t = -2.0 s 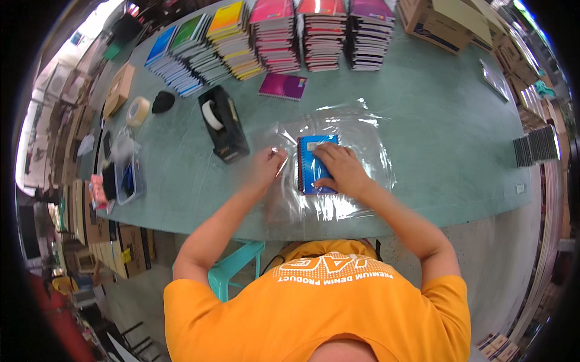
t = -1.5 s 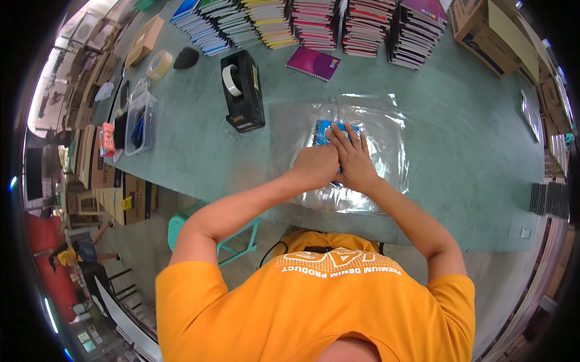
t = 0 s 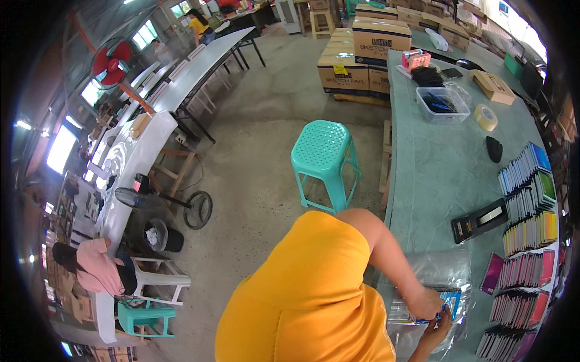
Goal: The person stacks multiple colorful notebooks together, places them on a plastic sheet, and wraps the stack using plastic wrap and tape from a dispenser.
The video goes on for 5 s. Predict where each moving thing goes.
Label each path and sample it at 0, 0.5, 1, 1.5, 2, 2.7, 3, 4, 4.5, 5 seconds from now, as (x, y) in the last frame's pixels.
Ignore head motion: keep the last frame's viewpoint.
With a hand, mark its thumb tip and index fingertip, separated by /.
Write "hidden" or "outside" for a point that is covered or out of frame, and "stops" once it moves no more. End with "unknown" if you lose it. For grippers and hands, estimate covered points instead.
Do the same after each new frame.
stack of spiral notebooks in clear plastic wrap: (437, 306) (437, 303) (435, 306) (434, 302) (445, 309) (454, 307) (452, 305) (452, 310) (451, 306) (453, 312)
left hand: (419, 317)/(424, 312) (467, 195)/(462, 194) (458, 228)/(451, 227) (440, 315)/(443, 302) (438, 300)/(460, 285) (438, 313)/(462, 297) (440, 312)/(463, 295) (436, 297)/(451, 311) (462, 299)/(464, 298) (458, 301)/(461, 305)
right hand: (433, 316)/(441, 309) (433, 307)/(440, 307) (429, 309)/(456, 309) (430, 302)/(456, 305) (441, 317)/(456, 328) (453, 305)/(459, 313) (452, 304)/(460, 313) (431, 318)/(450, 316) (427, 313)/(445, 303) (435, 312)/(447, 307)

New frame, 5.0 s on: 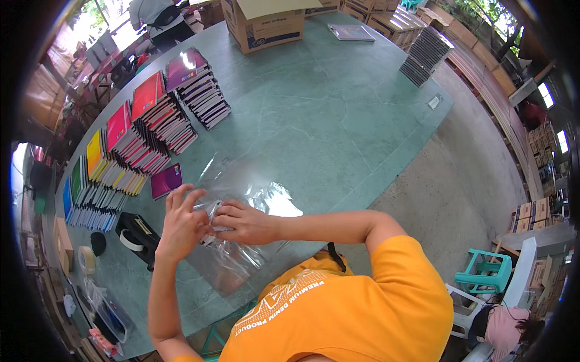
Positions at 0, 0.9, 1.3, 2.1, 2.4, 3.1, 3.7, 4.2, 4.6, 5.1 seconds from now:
stack of spiral notebooks in clear plastic wrap: (214, 222) (210, 223) (215, 220) (216, 224) (218, 223) (219, 224) (220, 225) (200, 237) (214, 226) (203, 235)
left hand: (203, 230)/(203, 224) (212, 240)/(186, 214) (213, 226)/(205, 220) (228, 246)/(221, 233) (162, 246)/(151, 248) (157, 259)/(165, 263) (234, 232)/(236, 243) (265, 233)/(257, 220) (204, 223)/(199, 213) (179, 238)/(179, 231)
right hand: (230, 237)/(217, 235) (223, 238)/(212, 227) (221, 215)/(217, 211) (234, 230)/(225, 228) (235, 226)/(230, 226) (231, 223)/(212, 215) (228, 231)/(208, 220) (213, 224)/(179, 190) (216, 225)/(208, 200) (221, 177)/(209, 172)

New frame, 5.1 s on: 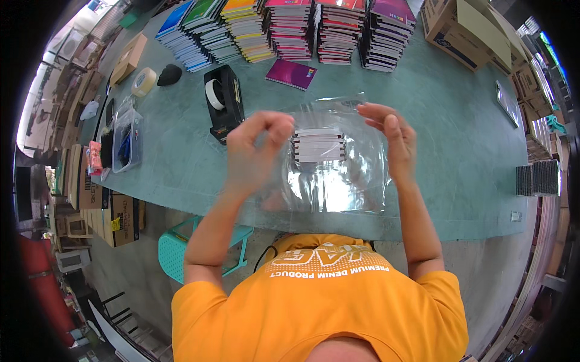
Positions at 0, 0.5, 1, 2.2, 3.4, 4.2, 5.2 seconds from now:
stack of spiral notebooks in clear plastic wrap: (318, 148) (319, 148) (324, 153) (317, 157) stops
left hand: (296, 130)/(294, 124) (308, 187)/(315, 177) (317, 157)/(319, 153) (298, 130)/(301, 103) (308, 154)/(307, 139) (304, 183)/(309, 172) (215, 113)/(217, 121)
right hand: (382, 119)/(368, 103) (342, 169)/(333, 147) (335, 174)/(322, 159) (334, 174)/(321, 165) (324, 160)/(324, 139) (322, 170)/(309, 155) (324, 173)/(314, 157)

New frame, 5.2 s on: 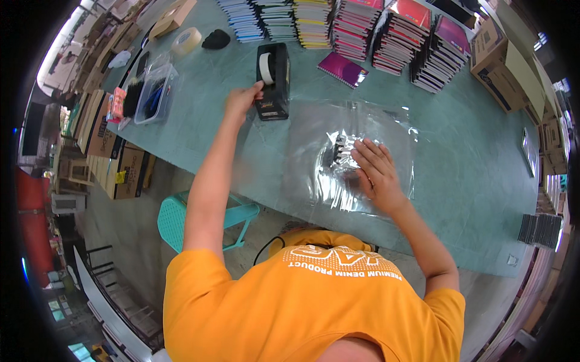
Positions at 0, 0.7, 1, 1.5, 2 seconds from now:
stack of spiral notebooks in clear plastic wrap: (355, 154) (356, 155) (353, 155) (354, 153) (454, 201)
left hand: (259, 87)/(258, 96) (275, 116)/(271, 120) (356, 166)/(351, 172) (331, 172)/(320, 145) (418, 247)/(443, 240)
right hand: (358, 172)/(354, 153) (360, 165)/(353, 146) (359, 170)/(357, 143) (358, 153)/(366, 133) (459, 201)/(468, 202)

